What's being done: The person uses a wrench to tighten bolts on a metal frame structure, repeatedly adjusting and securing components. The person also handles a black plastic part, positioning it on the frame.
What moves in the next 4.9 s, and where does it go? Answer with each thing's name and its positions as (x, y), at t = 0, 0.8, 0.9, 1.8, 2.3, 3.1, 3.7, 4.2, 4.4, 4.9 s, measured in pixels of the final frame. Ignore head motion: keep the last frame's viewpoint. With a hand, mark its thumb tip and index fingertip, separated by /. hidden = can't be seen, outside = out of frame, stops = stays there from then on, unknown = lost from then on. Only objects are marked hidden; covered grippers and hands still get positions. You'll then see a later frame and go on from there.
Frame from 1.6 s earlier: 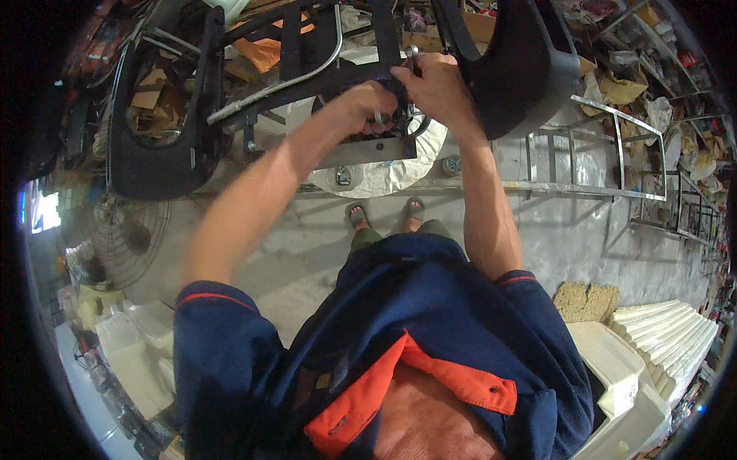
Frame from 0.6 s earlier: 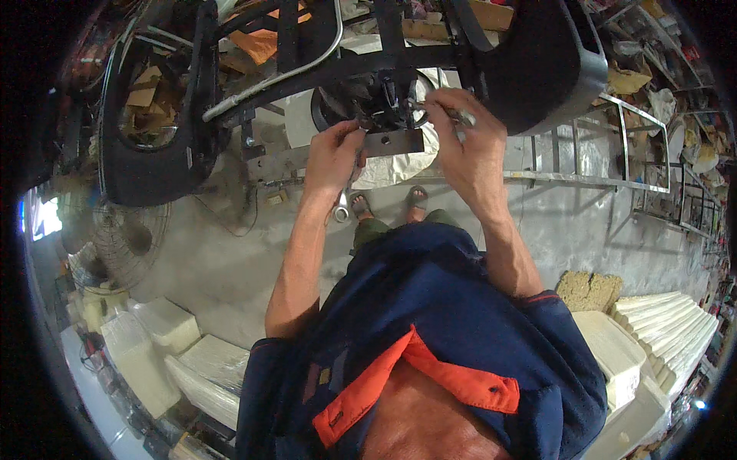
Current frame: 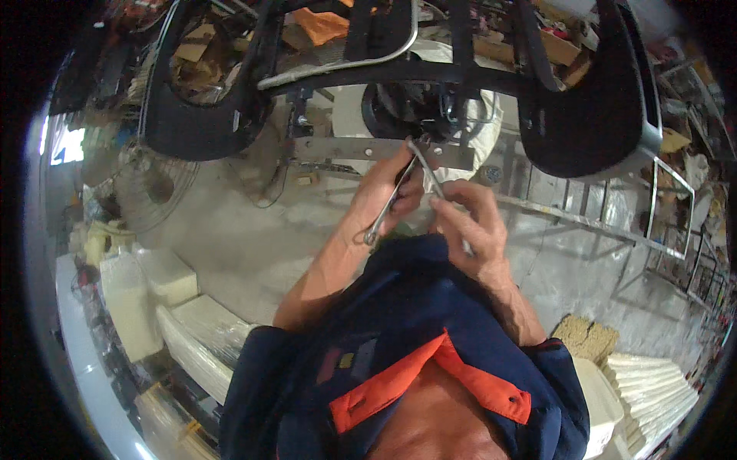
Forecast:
large silver combination wrench: (389, 202) (305, 253) (305, 252) (272, 220) (273, 222) (266, 232) (274, 226) (290, 217) (297, 208) (294, 208)
smaller silver combination wrench: (428, 172) (314, 235) (314, 234) (282, 203) (273, 212) (268, 230) (272, 217) (287, 208) (294, 198) (291, 200)
left hand: (406, 147)/(428, 165) (281, 223)/(294, 223) (281, 223)/(295, 223) (258, 192)/(268, 198) (260, 195)/(268, 201) (259, 208)/(266, 214) (266, 206)/(274, 209) (280, 193)/(287, 200) (288, 184)/(296, 191) (283, 185)/(291, 189)
right hand: (444, 219)/(434, 201) (362, 164)/(361, 145) (364, 163)/(361, 146) (372, 157)/(364, 137) (434, 196)/(439, 193) (434, 153)/(439, 152) (429, 153)/(436, 150) (355, 197)/(351, 189) (323, 130)/(324, 125) (323, 119)/(326, 117)

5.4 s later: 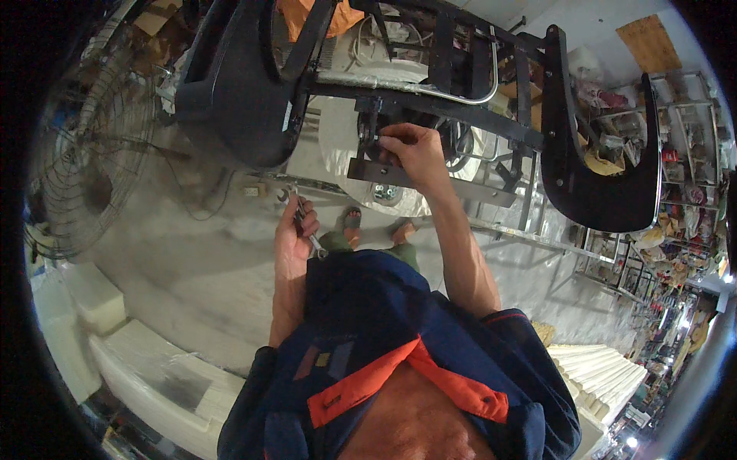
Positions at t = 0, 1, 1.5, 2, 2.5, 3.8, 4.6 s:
large silver combination wrench: (304, 227) (307, 225) (336, 226) (345, 220) (356, 186) (368, 163) (372, 155)
smaller silver combination wrench: (301, 216) (304, 215) (339, 218) (359, 211) (390, 180) (376, 165) (395, 162)
left hand: (292, 197)/(300, 202) (297, 194)/(307, 198) (326, 194)/(339, 191) (343, 200)/(357, 196) (362, 183)/(370, 175) (368, 174)/(364, 166) (373, 177)/(375, 172)
right hand: (382, 142)/(382, 135) (384, 142)/(385, 140) (354, 215)/(358, 200) (365, 223)/(359, 218) (395, 208)/(397, 188) (378, 199)/(379, 174) (401, 169)/(404, 176)

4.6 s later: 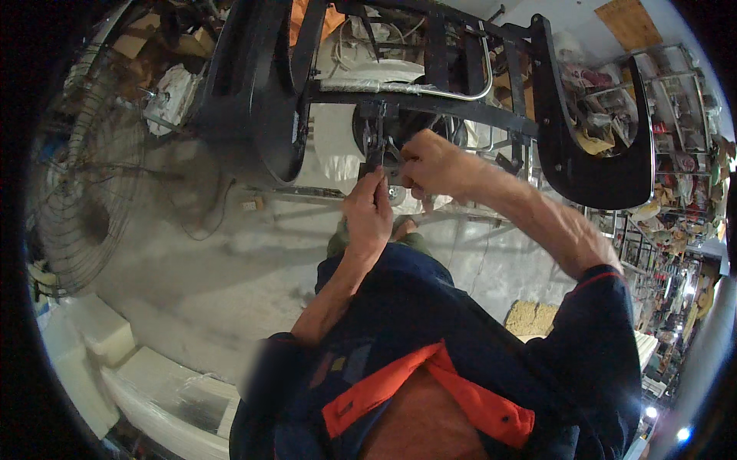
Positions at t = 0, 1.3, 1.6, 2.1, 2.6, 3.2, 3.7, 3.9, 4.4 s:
large silver combination wrench: (379, 159) (509, 255) (529, 276) (523, 280) (521, 276) (501, 237) (502, 229) stops
smaller silver combination wrench: (403, 163) (520, 261) (536, 284) (533, 288) (531, 280) (511, 241) (512, 234) stops
left hand: (382, 180)/(383, 175) (412, 198)/(411, 197) (402, 175)/(399, 177) (411, 170)/(406, 171) (421, 184)/(417, 186) (492, 158)/(491, 153) (488, 149)/(483, 153) (486, 150)/(481, 150) (486, 152)/(484, 147)
right hand: (410, 171)/(413, 177) (513, 269)/(506, 271) (530, 287)/(524, 289) (524, 293)/(520, 295) (522, 287)/(518, 289) (506, 249)/(502, 253) (507, 243)/(502, 245) stops

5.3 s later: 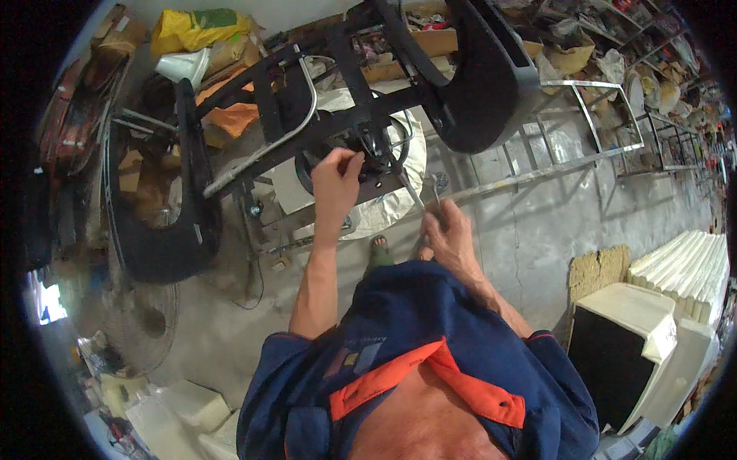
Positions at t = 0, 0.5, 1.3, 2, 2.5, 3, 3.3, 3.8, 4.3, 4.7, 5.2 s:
large silver combination wrench: (415, 195) (343, 188) (354, 192) (367, 195) (375, 163) (357, 181) (338, 198) (281, 98) (295, 97) (291, 98) (286, 101)
smaller silver combination wrench: (436, 198) (399, 200) (390, 198) (391, 186) (385, 164) (370, 185) (342, 194) (272, 93) (280, 87) stops
left hand: (365, 160)/(363, 158) (337, 164)/(342, 165) (371, 164)/(375, 166) (374, 168)/(374, 169) (401, 185)/(378, 153) (351, 176)/(351, 170) (342, 198)/(345, 186) (320, 213)/(327, 204) (292, 235)/(297, 225) (290, 250)/(296, 239) (322, 261)/(325, 259)
right hand: (427, 213)/(432, 214) (409, 215)/(408, 200) (396, 210)/(396, 194) (393, 185)/(389, 171) (386, 172)/(378, 158) (388, 191)/(385, 174) (365, 221)/(355, 195) (294, 103)/(291, 99) (297, 85)/(294, 80) (289, 82)/(279, 71) (434, 204)/(428, 199)

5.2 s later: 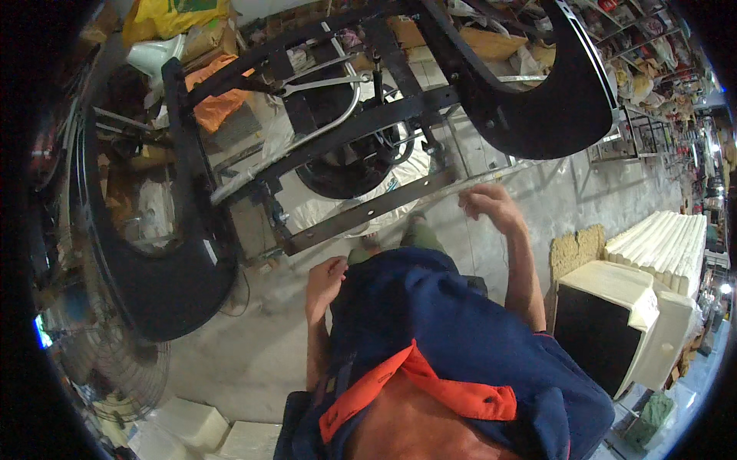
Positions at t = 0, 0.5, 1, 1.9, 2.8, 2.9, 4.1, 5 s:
left hand: (345, 263)/(344, 260) (378, 302)/(373, 296) (408, 303)/(400, 302) (352, 209)/(355, 192) (343, 196)/(354, 185) (343, 198)/(350, 184) (351, 192)/(362, 178) (395, 199)/(388, 196)
right hand: (470, 201)/(461, 195) (394, 115)/(397, 95) (378, 130)/(376, 121) (431, 158)/(420, 162) (444, 151)/(427, 153) (442, 154)/(424, 154) (429, 160)/(410, 159) (435, 169)/(423, 163)

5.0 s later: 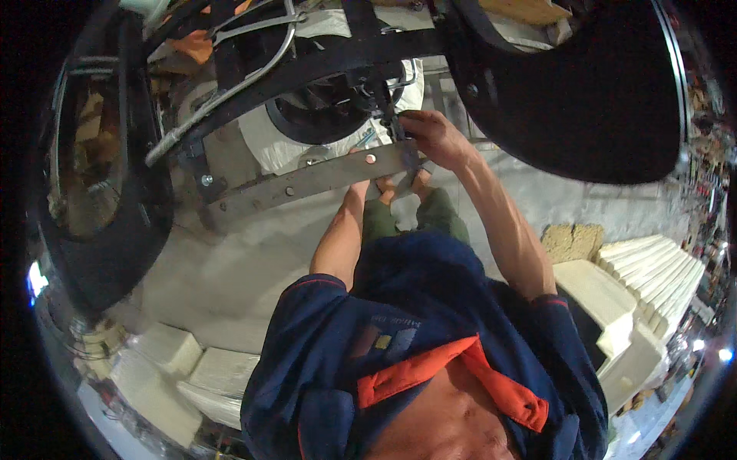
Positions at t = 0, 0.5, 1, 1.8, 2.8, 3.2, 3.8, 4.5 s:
bluish steel bolts: (366, 138) (368, 141) (369, 141) (367, 141) (338, 232) (324, 203) (310, 196) (303, 193)
left hand: (372, 152)/(366, 147) (370, 153)/(361, 148) (369, 149)/(358, 141) (368, 154)/(357, 142) (323, 225)/(326, 219) (314, 198)/(321, 197) (304, 191)/(304, 185) (294, 178)/(298, 182)
right hand: (404, 131)/(392, 122) (408, 127)/(397, 133) (403, 116)/(395, 122) (388, 103)/(391, 95) (339, 207)/(331, 194) (304, 186)/(303, 173) (299, 176)/(297, 166) (313, 183)/(313, 178)

